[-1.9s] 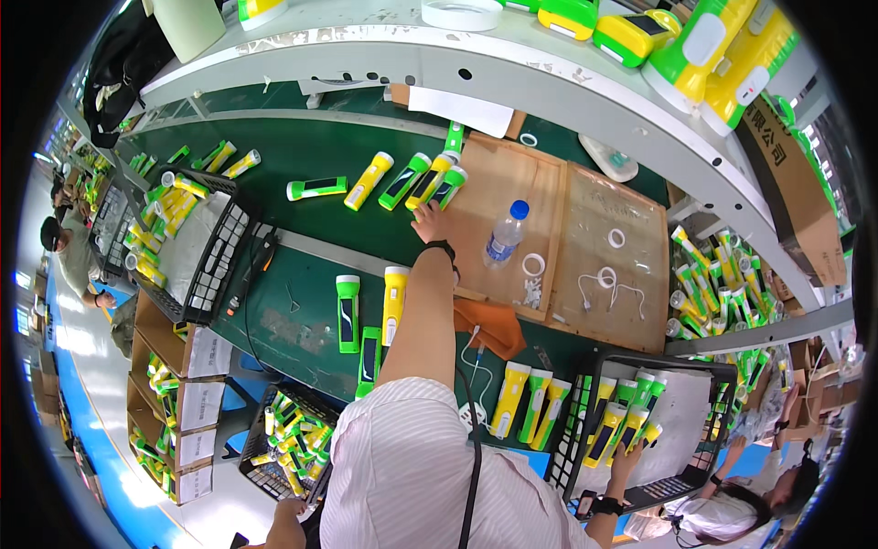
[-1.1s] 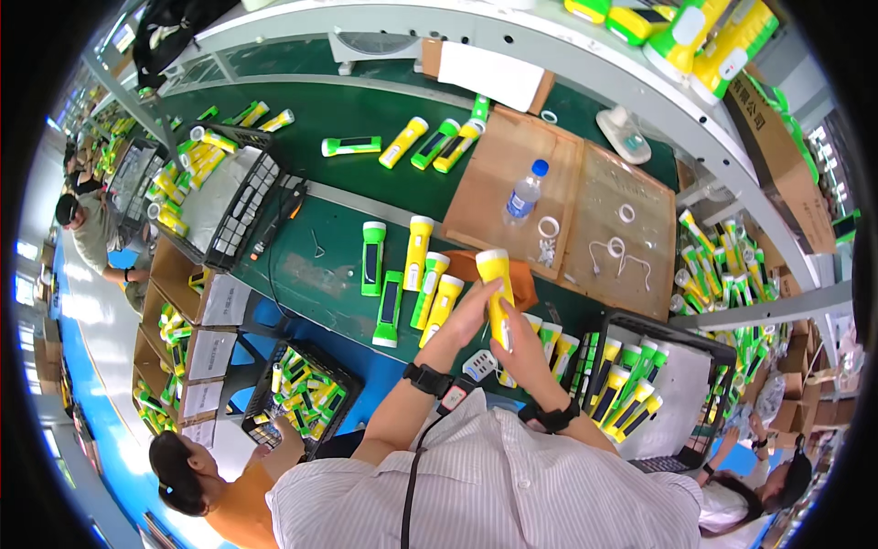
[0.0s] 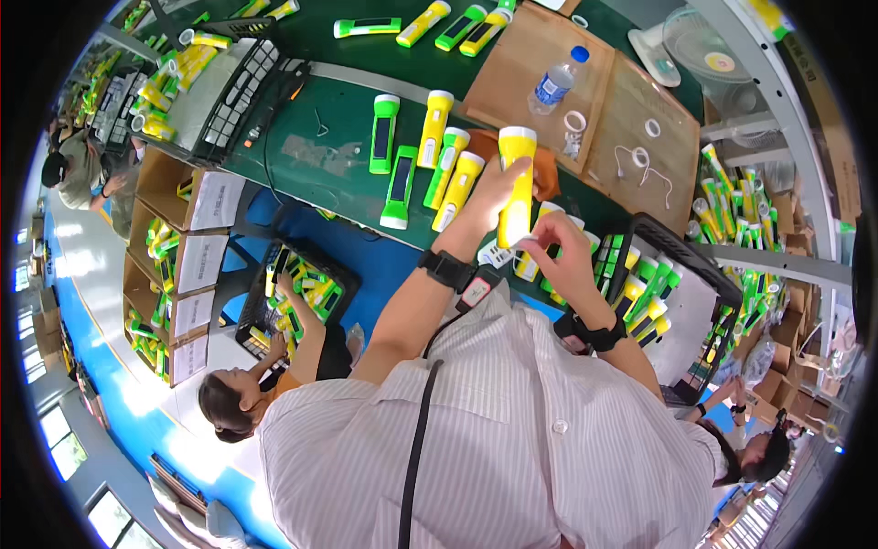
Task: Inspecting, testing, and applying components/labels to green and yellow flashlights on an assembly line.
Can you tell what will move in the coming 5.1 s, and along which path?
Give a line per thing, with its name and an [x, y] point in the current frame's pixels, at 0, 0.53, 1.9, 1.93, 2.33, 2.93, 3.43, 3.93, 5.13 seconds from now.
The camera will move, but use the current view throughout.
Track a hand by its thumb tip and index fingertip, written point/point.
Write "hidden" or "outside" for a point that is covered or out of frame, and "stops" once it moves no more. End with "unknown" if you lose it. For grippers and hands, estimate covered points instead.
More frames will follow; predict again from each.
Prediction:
green and yellow flashlight: [516, 187] [499, 184] [503, 193] [504, 193] [492, 204] [504, 204] [506, 203] [470, 165] [507, 175]
white charging cable: hidden hidden [516, 240] [521, 237] [513, 236] [522, 238] [531, 230] [523, 192] [538, 185]
left hand: [527, 162]/[529, 166] [505, 143]/[506, 145] [504, 161]/[520, 175] [502, 159]/[520, 173] [500, 171]/[510, 186] [523, 205]/[504, 153] [520, 225]/[506, 163] [451, 138]/[482, 149] [523, 172]/[512, 152]
right hand: [523, 255]/[535, 242] [510, 275]/[524, 279] [530, 186]/[527, 176] [530, 187]/[528, 177] [525, 199]/[524, 190] [536, 201]/[538, 188] [540, 192]/[538, 186] [534, 182]/[532, 154] [510, 223]/[509, 189]

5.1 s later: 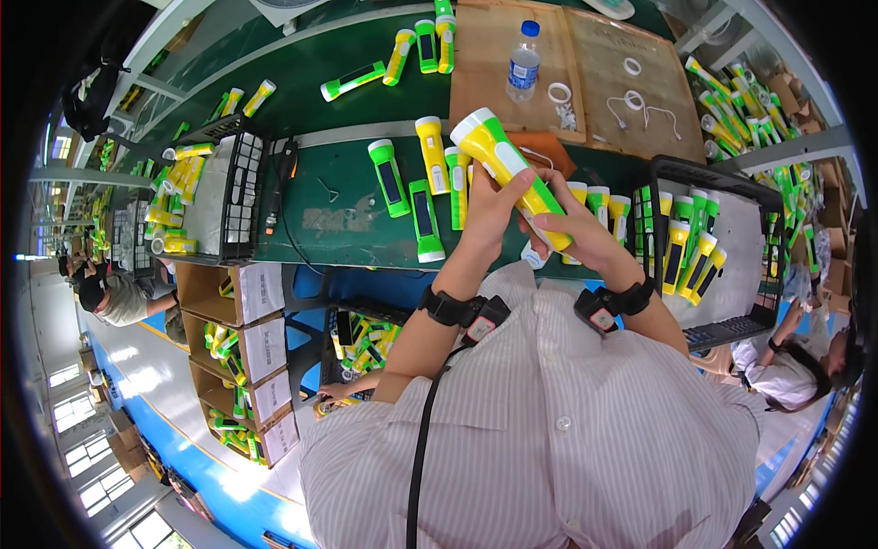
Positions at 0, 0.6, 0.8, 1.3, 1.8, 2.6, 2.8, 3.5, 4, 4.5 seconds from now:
green and yellow flashlight: [510, 178] [501, 176] [498, 184] [498, 187] [500, 191] [682, 218] [693, 198] hidden hidden hidden
green and yellow flashlight: [446, 45] [446, 45] [446, 45] [446, 45] [446, 45] [446, 45] [446, 45] [453, 40] [493, 159] [512, 185]
left hand: [524, 169]/[507, 153] [532, 195]/[521, 168] [525, 188]/[510, 154] [460, 167]/[515, 153] [470, 166]/[521, 154] [381, 176]/[387, 173] [373, 187]/[379, 187] [371, 313]/[373, 309] [491, 147]/[497, 147] [517, 161]/[515, 166]
right hand: [531, 223]/[520, 189] [513, 235]/[546, 216] [509, 233]/[545, 221] [502, 248]/[539, 239] [506, 238]/[519, 213] [668, 237]/[688, 227] [675, 186]/[693, 168] [448, 60]/[452, 54] [533, 201]/[514, 185] [524, 252]/[521, 203]

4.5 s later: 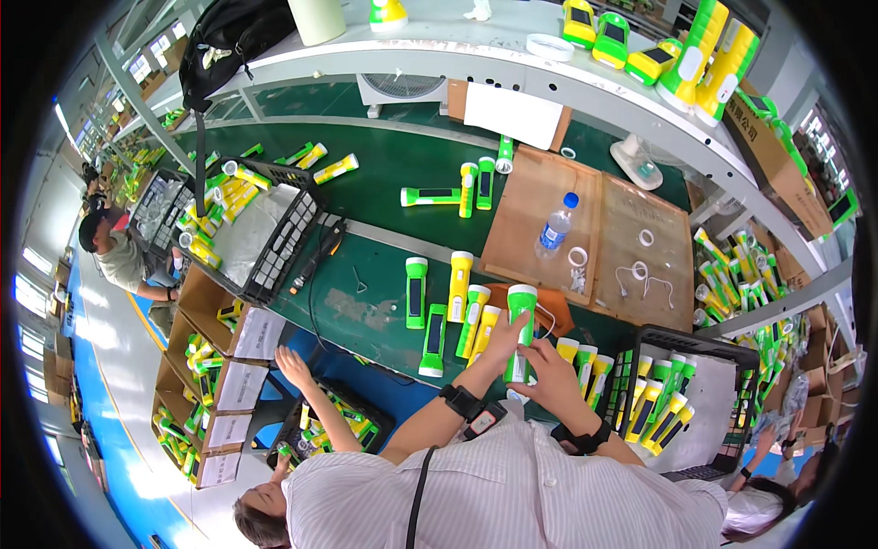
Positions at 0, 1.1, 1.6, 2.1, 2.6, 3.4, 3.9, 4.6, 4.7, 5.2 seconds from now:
green and yellow flashlight: [520, 332] [507, 347] [501, 344] [517, 334] [515, 333] [471, 307] [497, 324] [671, 395] [668, 408] hidden
green and yellow flashlight: [431, 196] [431, 196] [431, 196] [431, 196] [431, 196] [431, 196] [431, 196] [431, 196] [441, 202] [467, 202]
white charging cable: [551, 323] [542, 339] [543, 329] [536, 350] stops
left hand: [529, 313]/[526, 316] [511, 325]/[515, 324] [497, 329]/[501, 316] [529, 341]/[504, 299] [531, 352]/[507, 305] [453, 291]/[486, 300] [468, 299]/[490, 293] [463, 238]/[455, 222] [450, 223]/[448, 202] [458, 224]/[471, 206]
right hand: [514, 388]/[523, 349] [538, 321]/[546, 309] [541, 296]/[539, 290] [539, 322]/[540, 315] [543, 327]/[543, 319] [515, 360]/[519, 336] [514, 352]/[534, 326] [658, 410]/[678, 408] [653, 422]/[674, 415] [601, 302]/[612, 280]

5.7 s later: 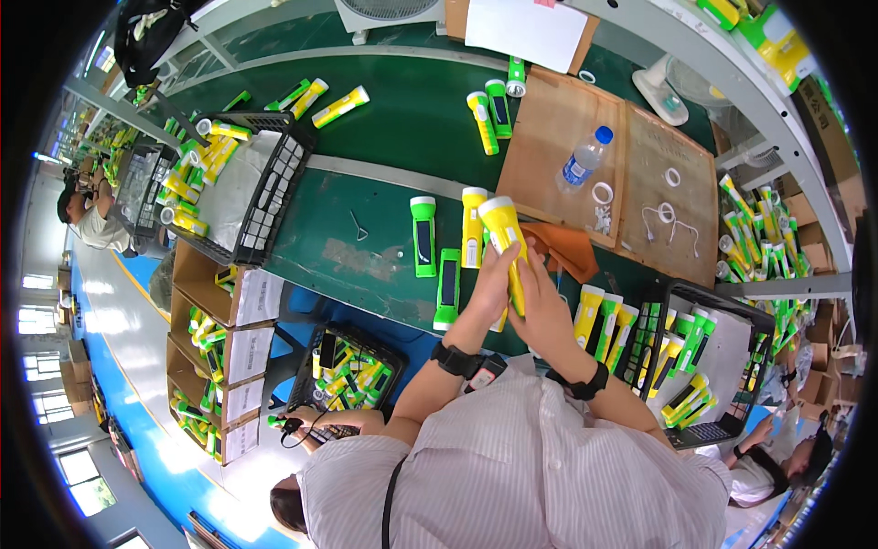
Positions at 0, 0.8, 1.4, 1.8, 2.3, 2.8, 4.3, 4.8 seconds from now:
green and yellow flashlight: [508, 253] [526, 301] [525, 301] [514, 301] [541, 319] [504, 308] [523, 297] [500, 298]
white charging cable: [554, 296] [554, 296] [554, 296] [554, 296] [552, 293] [550, 289] [571, 316] hidden
left hand: [510, 241]/[516, 232] [532, 274]/[538, 274] [533, 264]/[535, 262] [519, 261]/[521, 256] [542, 277]/[546, 273] [498, 279]/[508, 275] [521, 277]/[518, 264] [483, 259]/[506, 261]
right hand: [518, 305]/[526, 264] [517, 353]/[533, 313] [536, 373]/[536, 371] [533, 382]/[537, 386] [538, 333]/[547, 322] [534, 261]/[539, 257] [573, 274]/[569, 267] [519, 329]/[514, 303]

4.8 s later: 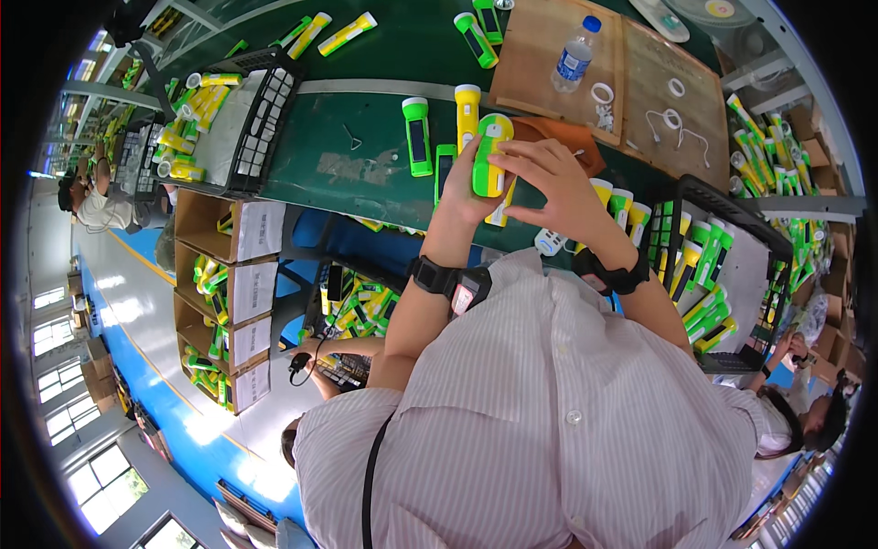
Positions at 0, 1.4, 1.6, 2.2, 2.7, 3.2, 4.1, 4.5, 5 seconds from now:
green and yellow flashlight: [490, 156] [380, 258] [381, 302] [367, 258] [364, 252] [380, 248] [479, 257] [384, 208] [453, 206]
thin metal hook tool: [353, 137] [353, 137] [356, 135] [382, 183] [398, 242] hidden hidden hidden hidden
left hand: [475, 136]/[500, 138] [369, 263]/[387, 245] [374, 302]/[389, 286] [363, 257]/[382, 242] [357, 248]/[375, 237] [394, 241]/[400, 240] [485, 282]/[443, 239] [435, 229]/[395, 212] [478, 251]/[447, 209]
right hand: [517, 197]/[507, 164] [375, 166]/[364, 158] [364, 146]/[367, 140] [395, 172]/[381, 168] [409, 220]/[397, 213] [459, 255]/[454, 251] [473, 232]/[459, 218] [507, 222]/[477, 216] [482, 239]/[488, 244]

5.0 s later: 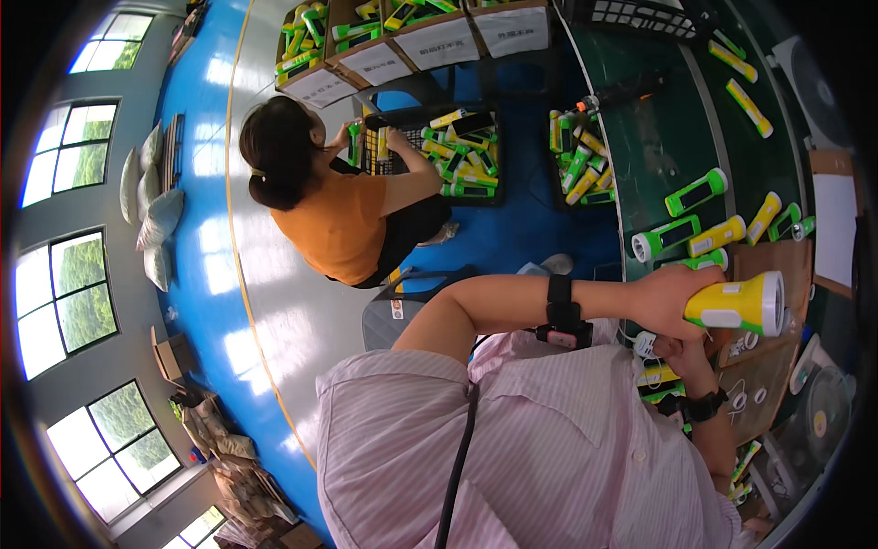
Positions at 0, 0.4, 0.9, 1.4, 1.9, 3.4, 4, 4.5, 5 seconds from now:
green and yellow flashlight: [724, 305] [730, 248] [737, 283] [723, 297] [711, 340] [759, 297] [768, 309] [738, 278] [667, 234]
thin metal hook tool: hidden hidden hidden [726, 360] hidden [780, 395] [759, 378] [700, 219] [650, 149]
left hand: [694, 336]/[718, 296] [728, 298]/[722, 260] [735, 313]/[735, 287] [738, 297]/[729, 305] [729, 346]/[723, 351] [762, 282]/[766, 304] [767, 290]/[774, 320] [744, 270]/[745, 274] [675, 219]/[685, 226]
right hand: [674, 313]/[669, 319] [696, 323]/[699, 310] [699, 345]/[695, 354] [718, 366]/[726, 364] [700, 383]/[705, 377] [768, 404]/[752, 403] [744, 385]/[733, 382] [714, 259]/[706, 246] [653, 162]/[653, 152]

